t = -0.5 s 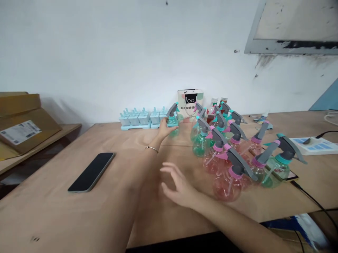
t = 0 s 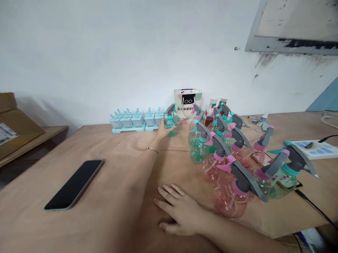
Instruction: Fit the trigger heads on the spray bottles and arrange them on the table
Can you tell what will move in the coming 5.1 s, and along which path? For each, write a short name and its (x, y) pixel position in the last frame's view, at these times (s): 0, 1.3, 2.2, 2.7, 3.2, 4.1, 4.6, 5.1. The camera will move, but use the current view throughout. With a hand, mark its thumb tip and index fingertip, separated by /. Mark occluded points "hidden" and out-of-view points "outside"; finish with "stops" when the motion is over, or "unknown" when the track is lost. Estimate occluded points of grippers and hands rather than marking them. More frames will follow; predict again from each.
green spray bottle with grey and teal trigger: (199, 146) (193, 142) (158, 163) (152, 178) (150, 186) (154, 204) (156, 209) (159, 216)
left hand: (175, 127)/(167, 120) (200, 145)/(196, 141) (161, 150)/(153, 142) (157, 151)/(163, 144) (158, 155)/(163, 151) (161, 177)/(165, 170) unknown
right hand: (159, 229)/(154, 201) (158, 231)/(153, 203) (160, 226)/(156, 203) (151, 226)/(142, 213) (146, 228)/(140, 218) (172, 172)/(176, 159) (172, 173)/(175, 160) (171, 173)/(174, 160)

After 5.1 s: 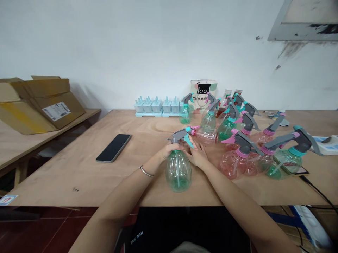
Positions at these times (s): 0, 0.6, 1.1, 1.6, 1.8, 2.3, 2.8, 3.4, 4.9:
green spray bottle with grey and teal trigger: (178, 165) (177, 162) (176, 150) (171, 119) (171, 117) (175, 114) (174, 110) (174, 105) (174, 105)
pink spray bottle with grey and pink trigger: (205, 134) (205, 134) (205, 134) (205, 134) (205, 134) (205, 134) (205, 134) (204, 135) (190, 134)
left hand: (185, 148)/(191, 144) (182, 145)/(186, 141) (177, 136)/(181, 131) (176, 111)/(173, 104) (176, 125)/(164, 113) (179, 127)/(166, 117) (177, 122)/(163, 113) (207, 128)/(202, 132) (184, 129)/(177, 120)

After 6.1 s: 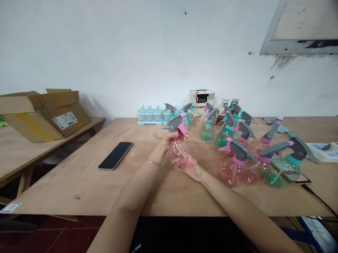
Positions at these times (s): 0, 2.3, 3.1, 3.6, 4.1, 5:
pink spray bottle with grey and pink trigger: (180, 146) (157, 130) (158, 124) (158, 121) stops
pink spray bottle with grey and pink trigger: (232, 168) (232, 168) (232, 168) (232, 168) (232, 168) (195, 142)
left hand: (177, 129)/(186, 129) (163, 129)/(159, 126) unknown
right hand: (185, 154)/(177, 154) (175, 166)/(185, 152) (175, 166)/(184, 153) (175, 166)/(183, 153) (174, 165)/(179, 151) (176, 166)/(183, 151)

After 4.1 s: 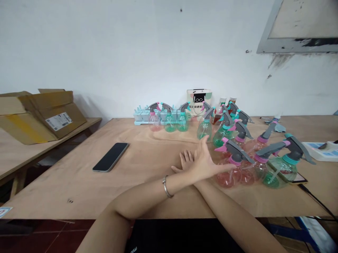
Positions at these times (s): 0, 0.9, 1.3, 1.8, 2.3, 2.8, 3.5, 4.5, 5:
pink spray bottle with grey and pink trigger: (228, 169) (191, 143) (172, 154) (165, 163) (165, 163) (167, 164) (170, 165) (144, 138) (139, 135)
left hand: (232, 166)/(212, 136) (183, 131)/(181, 126) (173, 134)/(178, 131) (170, 142)/(173, 145) (170, 142)/(173, 145) (170, 142)/(174, 147) (171, 140)/(177, 143) (148, 123)/(145, 121) (148, 139)/(135, 132)
right hand: (170, 166)/(176, 152) (172, 167)/(180, 152) (175, 168)/(180, 153) (181, 163)/(181, 153) stops

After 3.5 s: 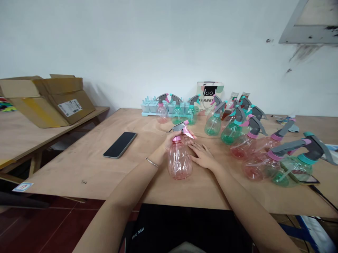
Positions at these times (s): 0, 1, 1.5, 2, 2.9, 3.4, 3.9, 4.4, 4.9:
pink spray bottle with grey and pink trigger: (179, 156) (152, 128) (147, 126) (146, 112) (150, 110) stops
green spray bottle with grey and teal trigger: (213, 122) (213, 122) (213, 122) (213, 122) (214, 122) (206, 124) (183, 150) (182, 160) (182, 163)
left hand: (182, 131)/(187, 135) (157, 114)/(154, 111) (156, 130)/(144, 123) (151, 115)/(143, 113) (221, 119)/(215, 111) (211, 114)/(205, 112) (190, 134)/(188, 135) (184, 139)/(190, 136) (187, 138)/(193, 140)

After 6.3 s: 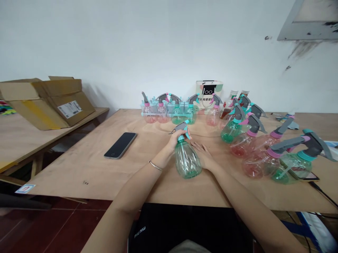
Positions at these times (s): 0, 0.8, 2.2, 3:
green spray bottle with grey and teal trigger: (186, 155) (158, 130) (142, 119) (142, 117)
left hand: (187, 132)/(189, 135) (162, 116)/(162, 113) (146, 117)/(131, 112) (164, 129)/(162, 124)
right hand: (188, 158)/(188, 146) (187, 155)/(188, 146) (187, 155)/(188, 146) (209, 117)/(219, 111)

